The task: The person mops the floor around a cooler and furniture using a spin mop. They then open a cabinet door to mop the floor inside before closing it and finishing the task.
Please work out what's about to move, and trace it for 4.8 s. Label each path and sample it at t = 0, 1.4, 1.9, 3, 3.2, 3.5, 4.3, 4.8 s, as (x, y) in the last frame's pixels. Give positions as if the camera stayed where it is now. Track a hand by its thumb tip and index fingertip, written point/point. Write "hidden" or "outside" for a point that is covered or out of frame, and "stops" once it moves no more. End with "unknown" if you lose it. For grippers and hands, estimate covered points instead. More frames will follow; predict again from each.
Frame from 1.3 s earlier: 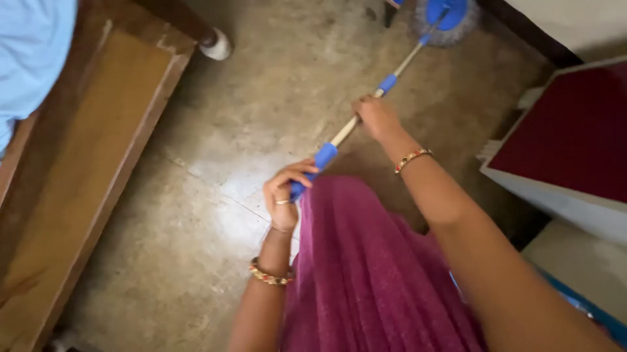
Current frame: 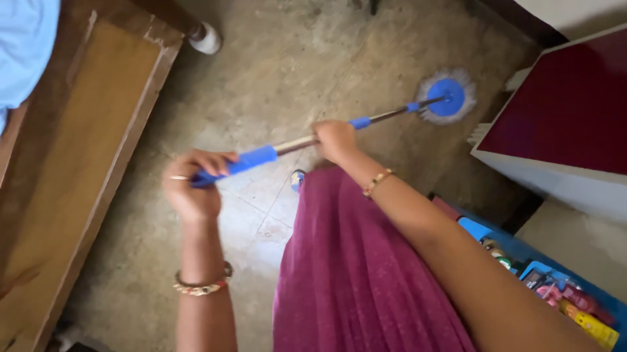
blue spin mop: (338, 132) (301, 221) (150, 301) (375, 213) (409, 212) (402, 216) (215, 257) (227, 301)
left hand: (193, 165)/(210, 171) (180, 285)/(197, 287) outside (269, 218)/(285, 227) (322, 203)/(334, 215) (308, 211)/(319, 219) outside outside
right hand: (316, 141)/(318, 138) (304, 208)/(306, 204) (168, 268)/(161, 272) (370, 200)/(374, 197) (405, 204)/(407, 199) (394, 206)/(394, 199) (239, 214)/(236, 217) (256, 258)/(252, 254)

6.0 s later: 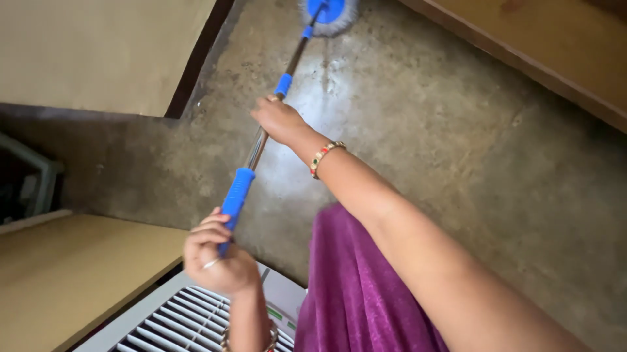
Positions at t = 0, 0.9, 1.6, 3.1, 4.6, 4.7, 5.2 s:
blue spin mop: (271, 115) (296, 71) (159, 119) outside (236, 151) (205, 138) outside
left hand: (209, 239)/(221, 240) (172, 98)/(190, 115) outside outside (124, 93)/(123, 110) (71, 75)/(75, 92) outside
right hand: (267, 119)/(259, 120) (312, 86)/(308, 80) (192, 123)/(190, 120) outside (266, 158)/(271, 154) (240, 149)/(247, 142) (76, 65)/(76, 61)

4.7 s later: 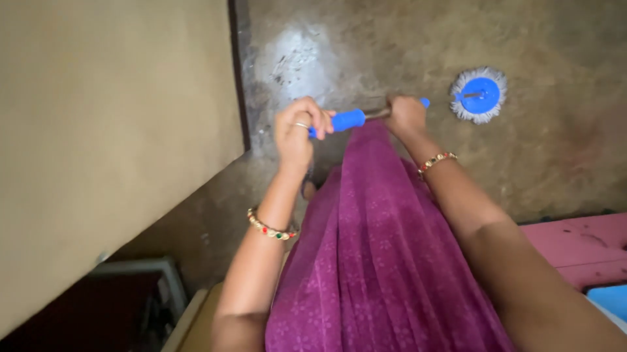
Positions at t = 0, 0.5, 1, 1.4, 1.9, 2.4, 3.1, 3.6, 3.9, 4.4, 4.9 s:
blue spin mop: (402, 110) (252, 130) (403, 92) (472, 148) (463, 187) (466, 137) (578, 151) (581, 210) (530, 223) (460, 182) (454, 123)
left hand: (307, 111)/(318, 124) (53, 226)/(79, 226) (363, 169)/(367, 159) (438, 194)/(445, 179) (444, 197)/(441, 195) (481, 211)/(428, 195) (567, 205)/(584, 197) (565, 234)/(575, 229) (527, 245)/(526, 238) (493, 212)/(457, 207) (471, 232)/(415, 205)
right hand: (387, 117)/(390, 106) (251, 119)/(252, 114) (393, 85)/(392, 81) (454, 143)/(455, 133) (432, 169)/(438, 160) (412, 104)/(416, 95) (536, 139)/(538, 133) (546, 194)/(545, 193) (498, 200)/(492, 201) (423, 146)/(429, 141) (396, 93)/(399, 91)

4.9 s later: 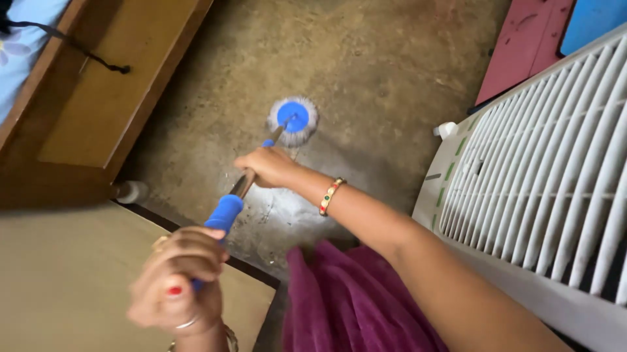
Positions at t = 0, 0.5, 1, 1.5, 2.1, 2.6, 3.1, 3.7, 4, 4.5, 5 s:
blue spin mop: (255, 168) (349, 65) (446, 50) (393, 103) (317, 108) (399, 25) (426, 28) (471, 10) (443, 39) (375, 98) (228, 149)
left hand: (183, 278)/(213, 271) (356, 123)/(357, 113) (432, 85)/(435, 82) (371, 135)/(369, 137) (304, 146)/(304, 159) (399, 60)/(400, 60) (437, 38)/(431, 45) (465, 41)/(464, 38) (424, 53)/(425, 55) (335, 101)/(334, 112) (138, 183)/(153, 195)
right hand: (250, 175)/(249, 173) (349, 78)/(345, 80) (444, 58)/(443, 58) (385, 117)/(384, 114) (304, 129)/(307, 124) (392, 40)/(389, 44) (404, 47)/(407, 47) (460, 22)/(457, 31) (427, 60)/(427, 56) (362, 107)/(364, 109) (234, 163)/(231, 160)

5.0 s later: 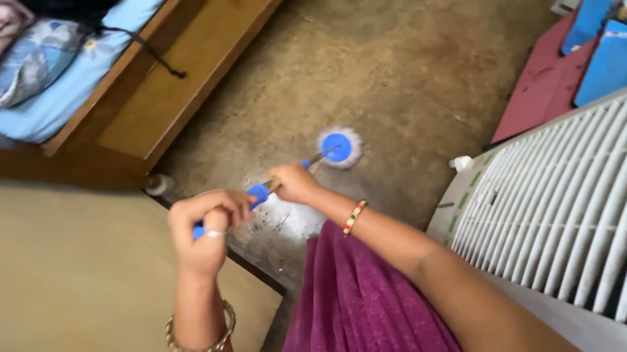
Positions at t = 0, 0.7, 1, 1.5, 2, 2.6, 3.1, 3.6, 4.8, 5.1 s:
blue spin mop: (284, 178) (268, 117) (312, 59) (417, 44) (411, 54) (284, 75) (231, 161) (219, 145) (459, 48) (457, 64)
left hand: (223, 210)/(232, 222) (273, 153)/(275, 160) (328, 93)/(330, 90) (406, 68)/(408, 67) (384, 57)/(383, 60) (285, 118)/(286, 120) (256, 207)/(260, 212) (155, 179)/(164, 190) (432, 60)/(436, 60) (432, 72)/(434, 74)
right hand: (276, 188)/(274, 185) (270, 142)/(265, 138) (306, 73)/(309, 80) (413, 51)/(410, 62) (399, 72)/(398, 58) (284, 95)/(280, 94) (238, 181)/(235, 182) (216, 179)/(218, 173) (453, 62)/(450, 65) (443, 86)/(445, 79)

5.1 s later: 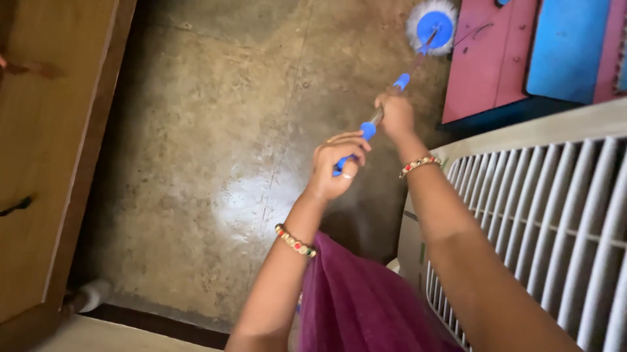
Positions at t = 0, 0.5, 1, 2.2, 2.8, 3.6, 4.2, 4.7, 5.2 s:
blue spin mop: (388, 104) (354, 212) outside outside outside outside outside (367, 247) (250, 273)
left hand: (354, 163)/(358, 162) (297, 297)/(302, 295) outside outside outside outside outside outside outside
right hand: (379, 114)/(378, 104) (346, 197)/(344, 188) (209, 321)/(207, 318) (283, 290)/(285, 289) (291, 313)/(290, 303) outside (258, 306)/(255, 301) (368, 201)/(368, 200) (258, 229)/(251, 215)

